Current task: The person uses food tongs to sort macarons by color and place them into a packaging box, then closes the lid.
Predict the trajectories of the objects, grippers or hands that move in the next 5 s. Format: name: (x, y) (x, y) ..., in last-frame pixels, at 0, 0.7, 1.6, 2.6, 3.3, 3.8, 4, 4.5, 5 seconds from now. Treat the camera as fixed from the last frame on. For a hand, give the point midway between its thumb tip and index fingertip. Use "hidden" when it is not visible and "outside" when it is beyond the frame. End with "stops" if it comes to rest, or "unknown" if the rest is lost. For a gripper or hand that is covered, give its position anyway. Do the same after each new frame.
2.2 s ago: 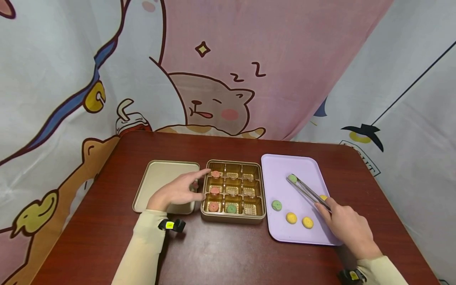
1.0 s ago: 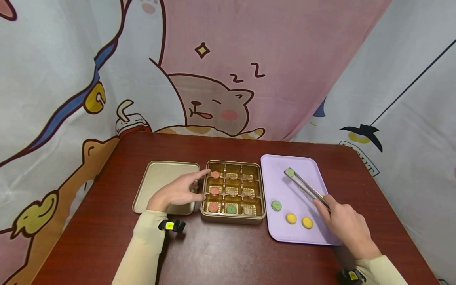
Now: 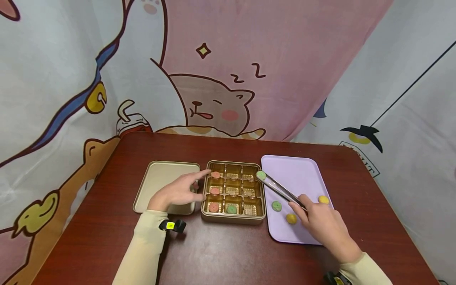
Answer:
metal food tongs: (283, 192) (261, 197) (264, 195) (296, 201) (303, 214) (303, 217) stops
green macaron: (261, 175) (237, 183) (234, 192) stops
right hand: (302, 207) (282, 212) (286, 210) (317, 220) (324, 231) (323, 234) stops

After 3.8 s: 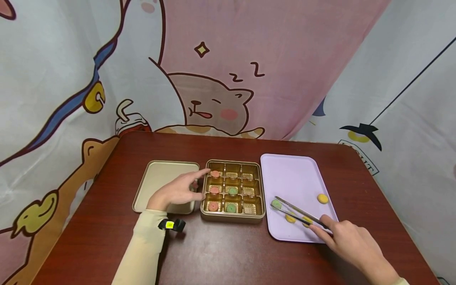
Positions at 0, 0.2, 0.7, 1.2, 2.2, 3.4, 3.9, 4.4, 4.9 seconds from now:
metal food tongs: (302, 216) (302, 216) (302, 217) (301, 217) (302, 214) (293, 198) (275, 189) (259, 179) (256, 177)
green macaron: (276, 204) (276, 204) (275, 204) (275, 204) (276, 199) (268, 182) (250, 174) (237, 168) (230, 174)
right hand: (322, 232) (322, 233) (323, 233) (322, 233) (323, 232) (315, 217) (297, 205) (281, 194) (278, 192)

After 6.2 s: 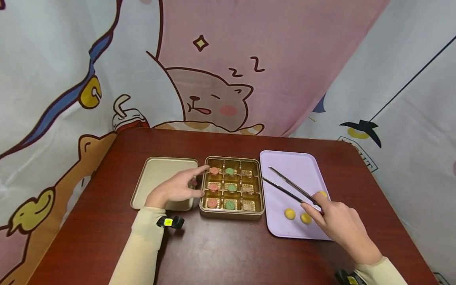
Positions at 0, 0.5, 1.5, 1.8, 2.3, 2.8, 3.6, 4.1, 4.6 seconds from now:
metal food tongs: (294, 191) (304, 200) (312, 218) (314, 223) (315, 224) (315, 225) (314, 222) (311, 215) (307, 212)
yellow macaron: (290, 214) (290, 214) (290, 214) (290, 214) (290, 213) (290, 213) (288, 209) (284, 201) (279, 197)
right hand: (315, 208) (325, 218) (334, 235) (336, 239) (339, 243) (342, 244) (338, 241) (336, 234) (332, 231)

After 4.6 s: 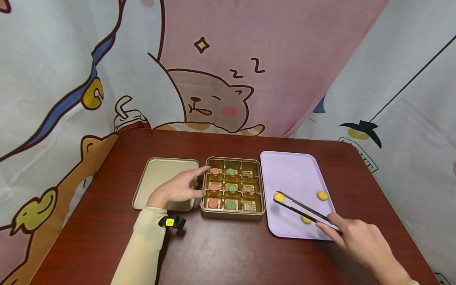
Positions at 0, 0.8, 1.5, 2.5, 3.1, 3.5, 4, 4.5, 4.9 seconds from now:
metal food tongs: (307, 212) (287, 210) (282, 208) (303, 208) (322, 204) (329, 207) (332, 218) (332, 231) (334, 234)
yellow macaron: (279, 197) (259, 200) (249, 205) stops
right hand: (333, 230) (311, 227) (308, 223) (329, 227) (342, 222) (349, 223) (355, 236) (354, 252) (353, 254)

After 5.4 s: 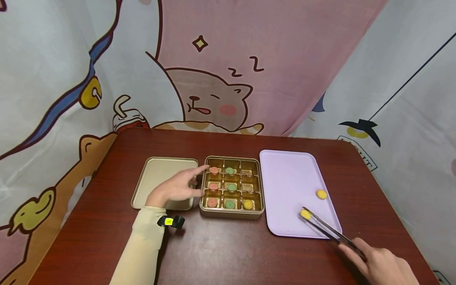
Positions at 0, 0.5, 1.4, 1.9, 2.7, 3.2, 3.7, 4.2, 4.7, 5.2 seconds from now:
metal food tongs: (332, 232) (326, 222) (302, 199) (287, 194) (276, 190) (292, 194) (327, 200) (345, 209) stops
yellow macaron: (305, 214) (300, 204) (277, 185) (262, 183) (247, 187) stops
right hand: (351, 252) (348, 240) (326, 218) (311, 212) (300, 205) (316, 210) (349, 217) (367, 227) stops

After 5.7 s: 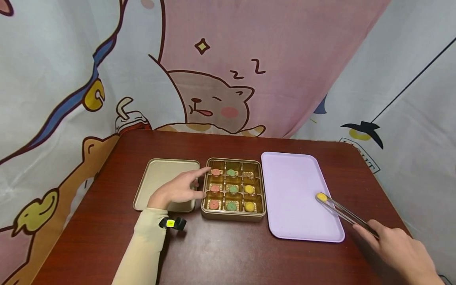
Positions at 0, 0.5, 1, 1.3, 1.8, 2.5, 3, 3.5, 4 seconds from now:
metal food tongs: (346, 214) (345, 212) (336, 204) (326, 198) (305, 188) (277, 180) (275, 179) (281, 177) (309, 179)
yellow macaron: (321, 197) (320, 195) (310, 186) (301, 180) (281, 173) (254, 168) (248, 174) stops
right hand: (369, 233) (368, 231) (357, 222) (346, 215) (326, 205) (297, 194) (294, 193) (301, 191) (327, 194)

